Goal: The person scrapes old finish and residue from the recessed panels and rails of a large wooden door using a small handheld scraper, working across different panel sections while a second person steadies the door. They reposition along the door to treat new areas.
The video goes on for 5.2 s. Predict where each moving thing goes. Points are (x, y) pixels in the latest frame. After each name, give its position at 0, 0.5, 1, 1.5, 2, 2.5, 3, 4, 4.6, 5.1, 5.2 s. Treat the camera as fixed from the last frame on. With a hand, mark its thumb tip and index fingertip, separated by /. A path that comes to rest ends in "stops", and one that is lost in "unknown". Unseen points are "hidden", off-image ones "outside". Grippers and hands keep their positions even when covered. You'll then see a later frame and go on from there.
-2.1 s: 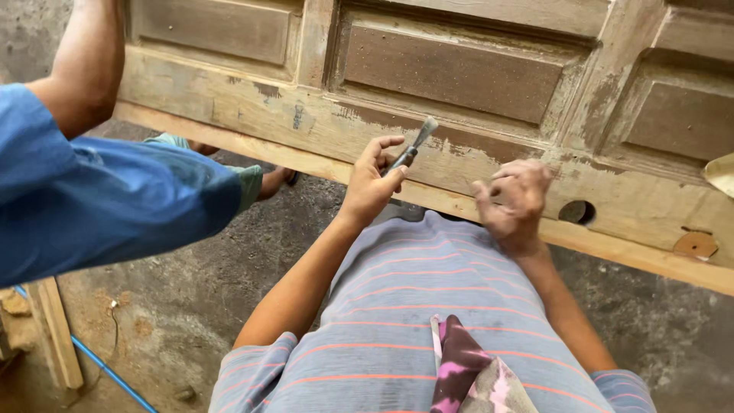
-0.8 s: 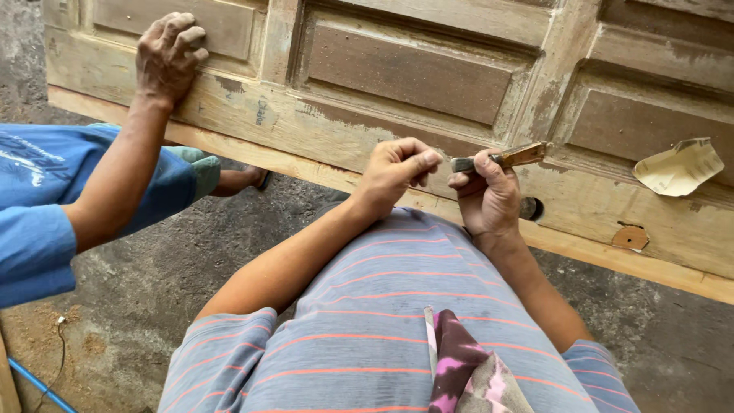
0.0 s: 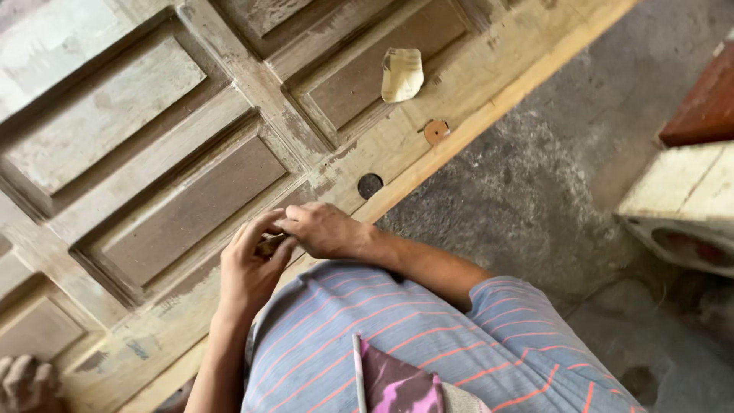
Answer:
small handheld scraper with metal blade: (275, 233) (238, 286) (264, 213) (198, 151) (183, 145) (200, 127) (188, 133) (219, 106) (198, 135) (192, 132) (205, 112)
left hand: (289, 241)/(276, 215) (243, 308)/(225, 276) (117, 292)/(93, 286) (128, 278)/(97, 269) (118, 280)/(86, 271) (123, 283)/(98, 272) (122, 287)/(97, 274) (120, 285)/(98, 273) (115, 283)/(92, 271) stops
right hand: (292, 236)/(283, 235) (247, 277)/(252, 265) (238, 216)/(242, 213) (181, 135)/(192, 146) (179, 150)/(188, 158) (182, 134)/(188, 138) (176, 141)/(184, 150) (204, 122)/(202, 128) (198, 139)/(204, 141) (184, 145)/(184, 151) (195, 131)/(192, 136)

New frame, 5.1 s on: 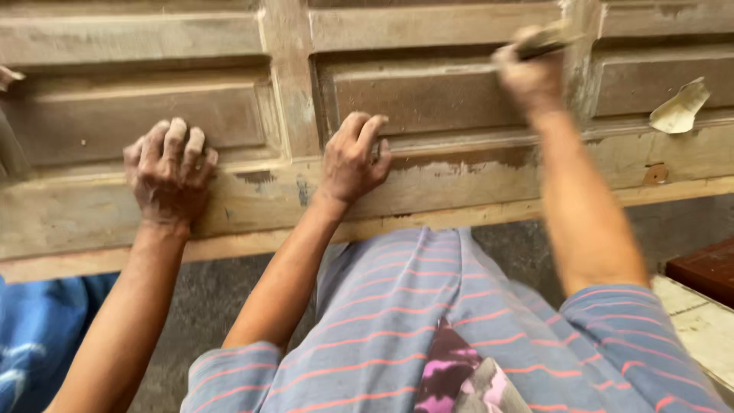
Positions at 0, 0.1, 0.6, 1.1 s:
small handheld scraper with metal blade: (534, 46) (565, 37) (483, 45) (496, 36)
right hand: (506, 49)/(503, 56) (525, 43)/(521, 47) (478, 49)/(484, 51) (471, 56)/(476, 57)

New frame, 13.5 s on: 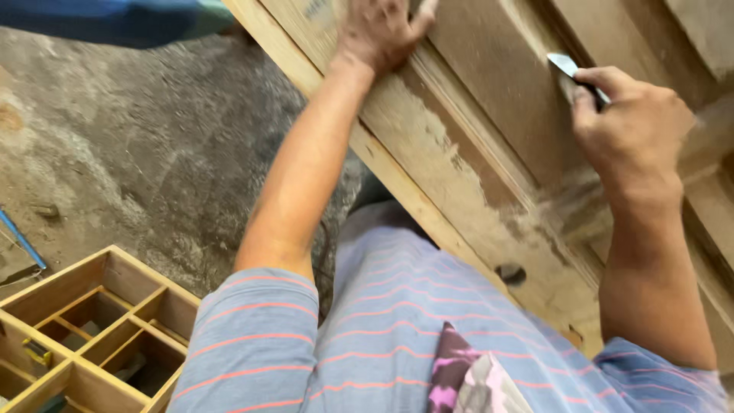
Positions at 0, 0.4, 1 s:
small handheld scraper with metal blade: (591, 87) (562, 224) (507, 198)
right hand: (586, 98)/(588, 88) (557, 235)/(583, 216) (509, 249)/(524, 237)

